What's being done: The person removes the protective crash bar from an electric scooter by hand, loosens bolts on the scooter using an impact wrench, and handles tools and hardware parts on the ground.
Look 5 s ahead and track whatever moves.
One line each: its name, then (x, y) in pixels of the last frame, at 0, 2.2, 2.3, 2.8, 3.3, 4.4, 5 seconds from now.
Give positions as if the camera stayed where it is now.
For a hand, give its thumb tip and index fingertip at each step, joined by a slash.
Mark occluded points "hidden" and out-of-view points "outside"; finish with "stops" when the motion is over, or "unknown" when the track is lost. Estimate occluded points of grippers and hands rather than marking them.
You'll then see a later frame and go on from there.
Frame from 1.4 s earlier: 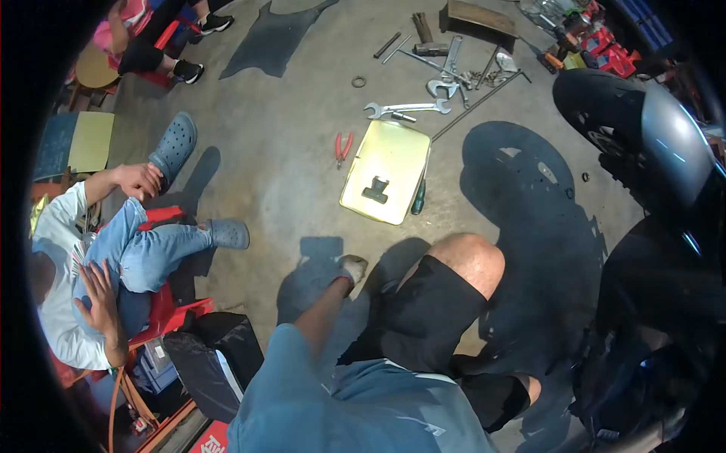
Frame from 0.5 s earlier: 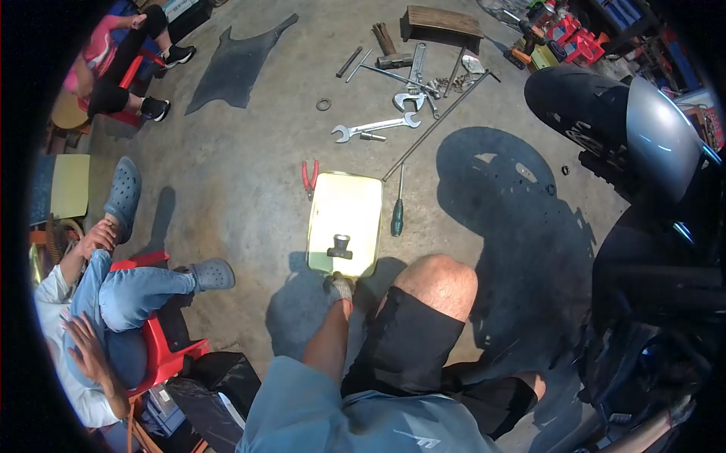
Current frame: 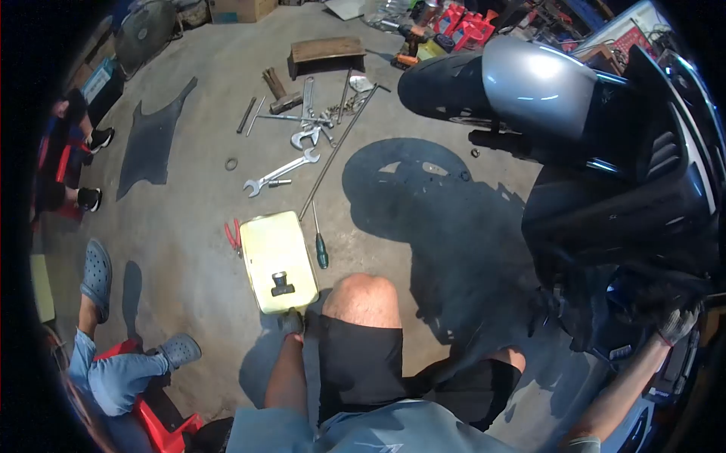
left hand: (293, 307)/(298, 311) (289, 286)/(293, 290) (308, 250)/(313, 251) (483, 308)/(481, 301) (473, 343)/(467, 339) (177, 309)/(183, 312) (98, 55)/(100, 60)
right hand: (688, 296)/(695, 290) (676, 289)/(689, 281) (673, 291)/(687, 282) (667, 314)/(673, 290) (702, 304)/(698, 281) (703, 173)/(696, 191) outside

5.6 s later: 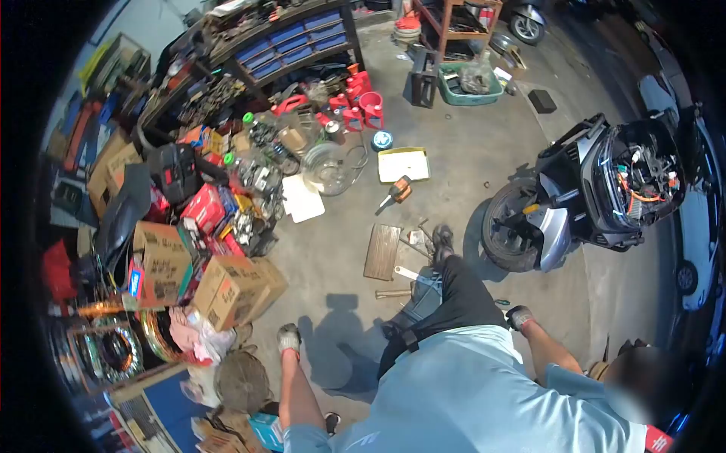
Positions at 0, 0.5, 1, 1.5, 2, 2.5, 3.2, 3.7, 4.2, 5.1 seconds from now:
left hand: (297, 326)/(300, 330) (380, 230)/(375, 231) (408, 190)/(408, 194) (398, 179)/(401, 180) (390, 177)/(393, 182) (357, 151)/(356, 154) (363, 156)/(360, 160) (452, 281)/(446, 280) (388, 269)/(383, 272) (535, 304)/(529, 305)
right hand: (507, 313)/(504, 317) (452, 195)/(450, 198) (427, 166)/(427, 167) (406, 162)/(407, 162) (403, 159)/(407, 161) (377, 157)/(379, 162) (421, 265)/(423, 266) (356, 390)/(356, 391) (362, 395)/(360, 395) (509, 399)/(509, 399)

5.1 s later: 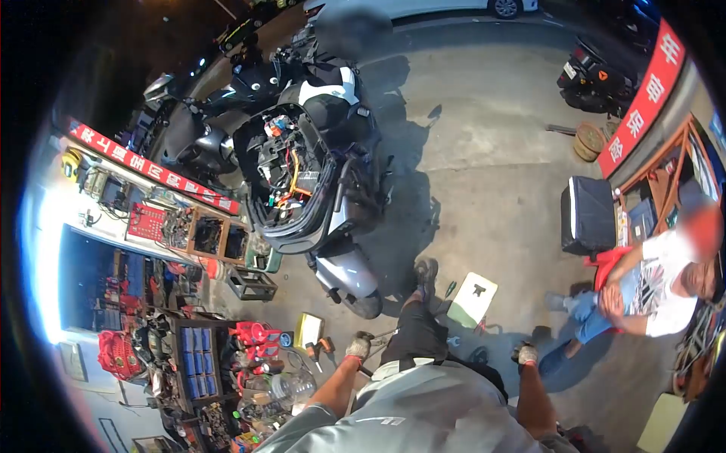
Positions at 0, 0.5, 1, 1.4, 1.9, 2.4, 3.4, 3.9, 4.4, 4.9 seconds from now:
left hand: (366, 336)/(372, 336) (371, 252)/(375, 252) (387, 239)/(389, 237) (354, 162)/(353, 167) (343, 152)/(343, 159) (349, 155)/(348, 164) (350, 159)/(348, 163) (350, 149)/(350, 157) (342, 156)/(347, 161) (350, 161)/(348, 165)
right hand: (523, 341)/(523, 341) (479, 192)/(478, 193) (377, 133)/(376, 134) (358, 150)/(356, 151) (355, 157)/(355, 159) (367, 168)/(360, 173) (362, 164)/(357, 168) (354, 161)/(353, 164) stops

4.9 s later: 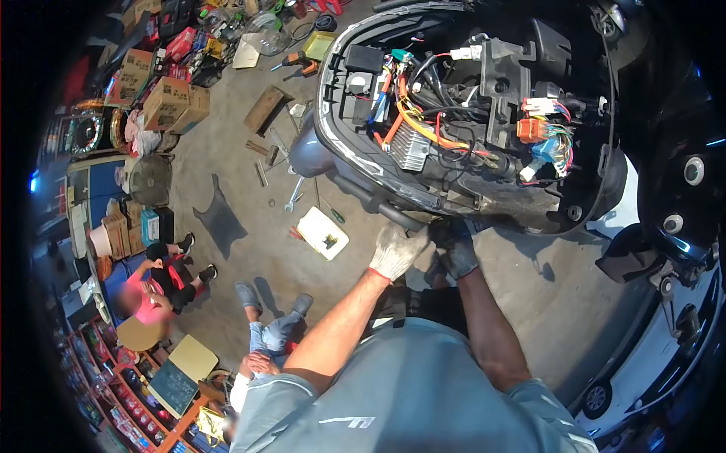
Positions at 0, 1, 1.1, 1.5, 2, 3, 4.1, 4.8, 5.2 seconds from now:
left hand: (429, 233)/(428, 224) (426, 224)/(415, 222) (417, 229)/(411, 224) (414, 261)/(411, 236) (431, 233)/(440, 224) (439, 227)/(433, 226) (445, 225)/(435, 224) (447, 241)/(444, 226) (448, 236)/(442, 225)
right hand: (441, 226)/(438, 219) (436, 222)/(432, 220) (436, 220)/(430, 222) (434, 222)/(431, 231) (431, 220)/(431, 229) (426, 219)/(424, 219) (430, 223)/(427, 221) (432, 220)/(429, 220) (426, 214)/(423, 213)

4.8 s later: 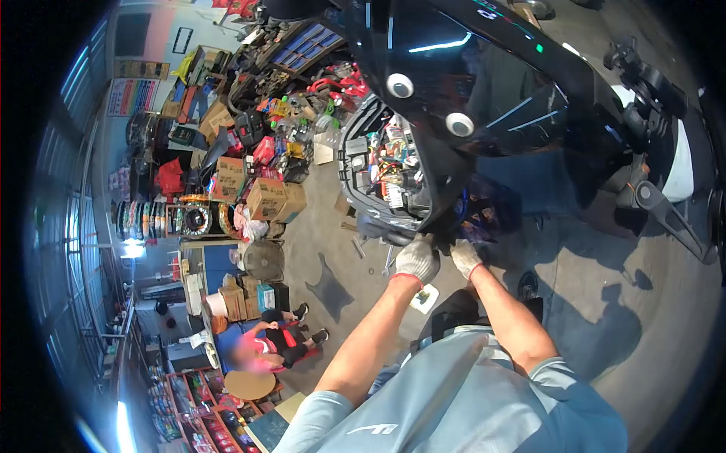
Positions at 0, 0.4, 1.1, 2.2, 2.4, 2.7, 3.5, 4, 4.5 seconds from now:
right hand: (446, 244)/(449, 245) (451, 243)/(453, 244) (453, 237)/(447, 235) (460, 237)/(452, 232) (457, 236)/(450, 238) (460, 235)/(451, 232) (455, 233)/(447, 232) (450, 236)/(445, 235) (444, 247)/(448, 247)

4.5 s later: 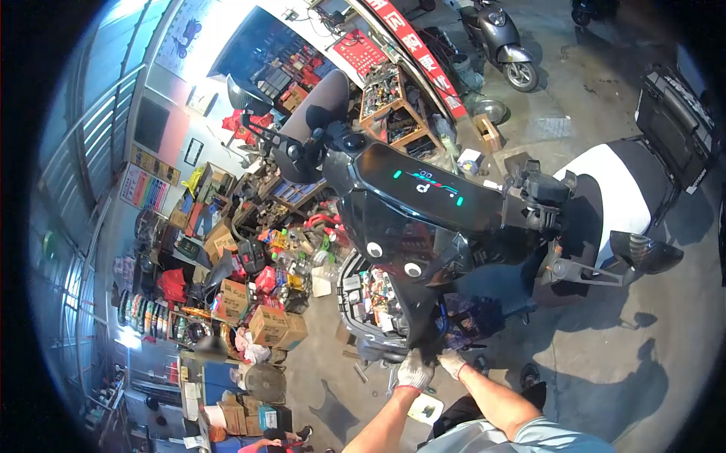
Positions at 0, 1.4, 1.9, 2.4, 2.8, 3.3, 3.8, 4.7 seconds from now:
left hand: (430, 360)/(421, 352) (414, 360)/(412, 350) (415, 360)/(412, 351) (420, 364)/(412, 352) stops

